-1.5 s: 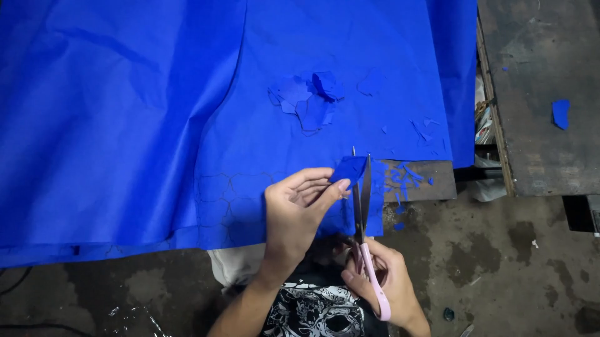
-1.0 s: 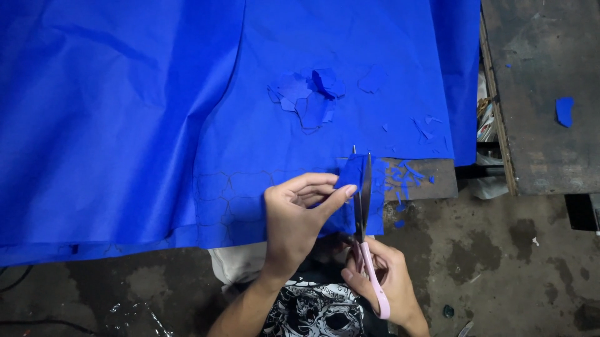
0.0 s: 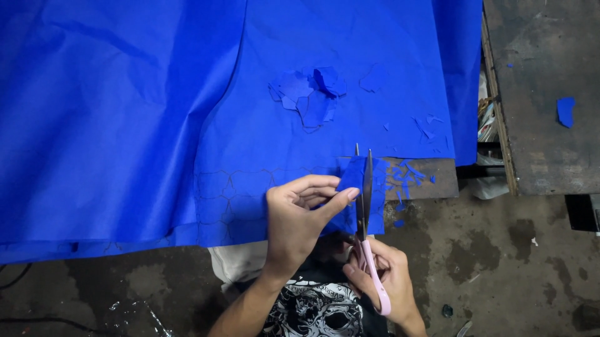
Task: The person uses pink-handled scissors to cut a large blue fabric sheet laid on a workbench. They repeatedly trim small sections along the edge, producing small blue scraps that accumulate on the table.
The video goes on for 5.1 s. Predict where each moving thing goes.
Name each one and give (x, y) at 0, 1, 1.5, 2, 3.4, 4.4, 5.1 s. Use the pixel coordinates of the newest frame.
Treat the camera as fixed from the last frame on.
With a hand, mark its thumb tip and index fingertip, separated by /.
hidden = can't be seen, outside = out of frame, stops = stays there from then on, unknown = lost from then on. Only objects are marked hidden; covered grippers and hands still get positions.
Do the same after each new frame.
small blue fabric cutout: (353, 175) (350, 181) (350, 181) (349, 182) (346, 181) (349, 190) (350, 194)
left hand: (355, 192)/(341, 182) (351, 185)/(340, 179) (352, 186)/(340, 178) (352, 186)/(339, 179) (352, 184)/(347, 181) (352, 185)/(346, 196) (352, 188)/(348, 192)
right hand: (342, 264)/(344, 257) (339, 269)/(341, 266) (339, 265)/(353, 272) (339, 263)/(347, 266) (336, 264)/(347, 270) (337, 266)/(348, 271) (334, 265)/(352, 276)

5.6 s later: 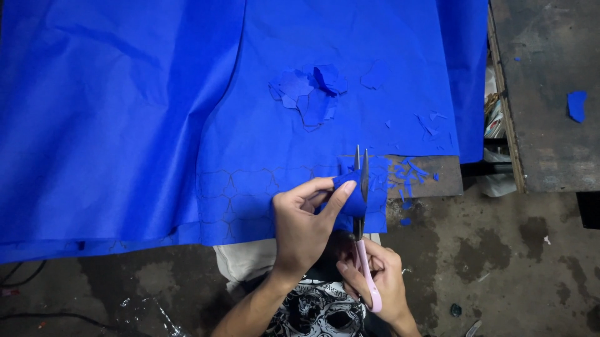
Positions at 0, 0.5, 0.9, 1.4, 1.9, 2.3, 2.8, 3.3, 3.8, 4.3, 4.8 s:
pink-handled scissors: (358, 228) (358, 227) (358, 227) (373, 223) (367, 232) stops
small blue fabric cutout: (350, 191) (350, 190) (350, 189) (347, 186) (335, 182) (340, 185) stops
left hand: (351, 185)/(338, 205) (351, 184)/(343, 199) (351, 182)/(341, 201) (349, 183)/(348, 180) (346, 177)/(343, 184) (354, 182)/(352, 194) (356, 184)/(354, 194) (355, 185)/(353, 197) (354, 185)/(354, 194) stops
right hand: (336, 262)/(353, 272) (337, 260)/(357, 274) (334, 260)/(348, 269) (350, 254)/(353, 258) (343, 270)/(353, 270) (341, 272)/(356, 274) (338, 270)/(350, 271) (337, 270)/(351, 273) (338, 270)/(351, 272) (339, 270)/(353, 273) (339, 266)/(356, 275)

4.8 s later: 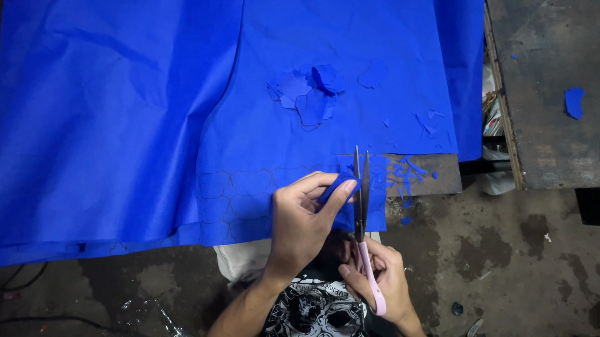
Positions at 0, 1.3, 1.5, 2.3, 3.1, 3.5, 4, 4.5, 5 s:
small blue fabric cutout: (337, 185) (339, 187) (337, 186) (329, 173) (333, 165) (340, 164) (347, 175) (345, 176) (350, 180)
left hand: (352, 183)/(354, 190) (353, 186)/(353, 191) (354, 184)/(354, 190) (331, 176)/(345, 156) (342, 175)/(333, 158) (351, 177)/(337, 187) (359, 185)/(355, 184) (358, 184)/(353, 189) (360, 188)/(357, 187)
right hand: (337, 264)/(354, 273) (336, 262)/(348, 268) (338, 259)/(348, 266) (345, 262)/(352, 260) (345, 264)/(351, 261) (340, 266)/(350, 269) (341, 265)/(355, 270) (339, 265)/(355, 271) (341, 264)/(349, 264)

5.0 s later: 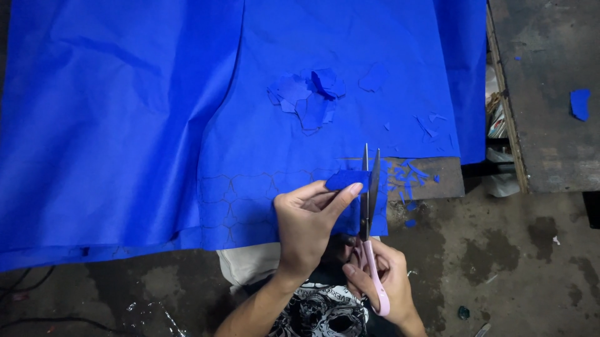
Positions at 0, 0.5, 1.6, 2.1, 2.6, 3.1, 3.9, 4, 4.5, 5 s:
small blue fabric cutout: (349, 181) (348, 181) (345, 180) (342, 175) (348, 168) (358, 173) (359, 179) (359, 179) (357, 177) (347, 187)
left hand: (359, 189)/(356, 188) (359, 189)/(356, 183) (357, 188)/(354, 183) (352, 187)/(352, 183) (353, 183)/(346, 177) (359, 191)/(348, 180) (360, 194)/(352, 185) (360, 195)/(352, 184) (360, 193)/(350, 186) (360, 196)/(354, 194)
right hand: (342, 265)/(349, 264) (342, 262)/(348, 265) (340, 260)/(347, 265) (350, 259)/(356, 264) (342, 279)/(349, 275) (342, 279)/(348, 273) (340, 273)/(352, 274) stops

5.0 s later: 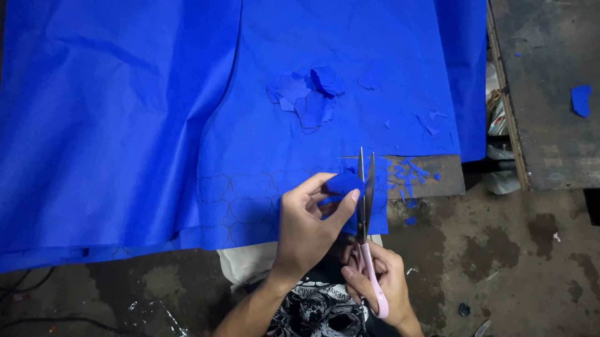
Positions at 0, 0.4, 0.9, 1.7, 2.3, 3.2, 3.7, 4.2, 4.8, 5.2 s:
pink-handled scissors: (363, 232) (365, 232) (367, 232) (366, 227) (426, 153) (395, 127) (451, 120) (421, 134) (440, 125) (428, 136)
small blue fabric cutout: (345, 185) (345, 191) (352, 196) (347, 195) (320, 163) (307, 105) stops
left hand: (358, 193)/(352, 192) (356, 188)/(350, 190) (357, 192)/(353, 193) (352, 192)/(350, 189) (329, 165)/(330, 145) (316, 143)/(326, 133) (344, 193)/(342, 160) (345, 190)/(340, 159) (341, 188)/(342, 161) (327, 238)/(353, 210)
right hand: (341, 266)/(347, 268) (343, 267)/(348, 267) (344, 267)/(350, 267) (345, 259)/(350, 265) (388, 195)/(397, 189) (363, 168)/(369, 148) (410, 163)/(425, 139) (377, 178)/(382, 165) (402, 171)/(413, 150) (389, 176)/(400, 157)

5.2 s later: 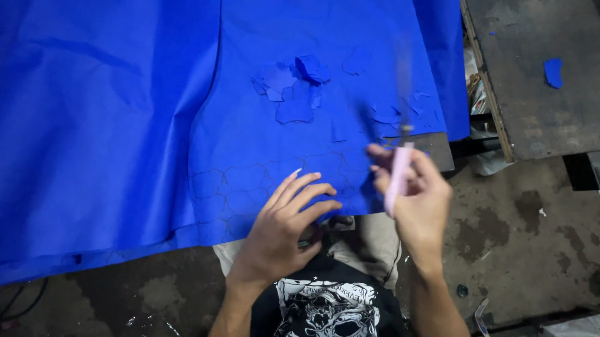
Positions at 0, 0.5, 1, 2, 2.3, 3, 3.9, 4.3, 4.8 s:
pink-handled scissors: (405, 131) (382, 267) (373, 286) (356, 258) stops
left hand: (318, 238)/(340, 207) (321, 215)/(333, 210) (323, 207)/(328, 205) (330, 207)/(334, 210) stops
right hand: (372, 172)/(381, 153) (364, 314)/(371, 310) (363, 333)/(372, 328) (339, 291)/(351, 298) (339, 297)/(351, 301) (339, 299)/(349, 300) (339, 293)/(359, 304) stops

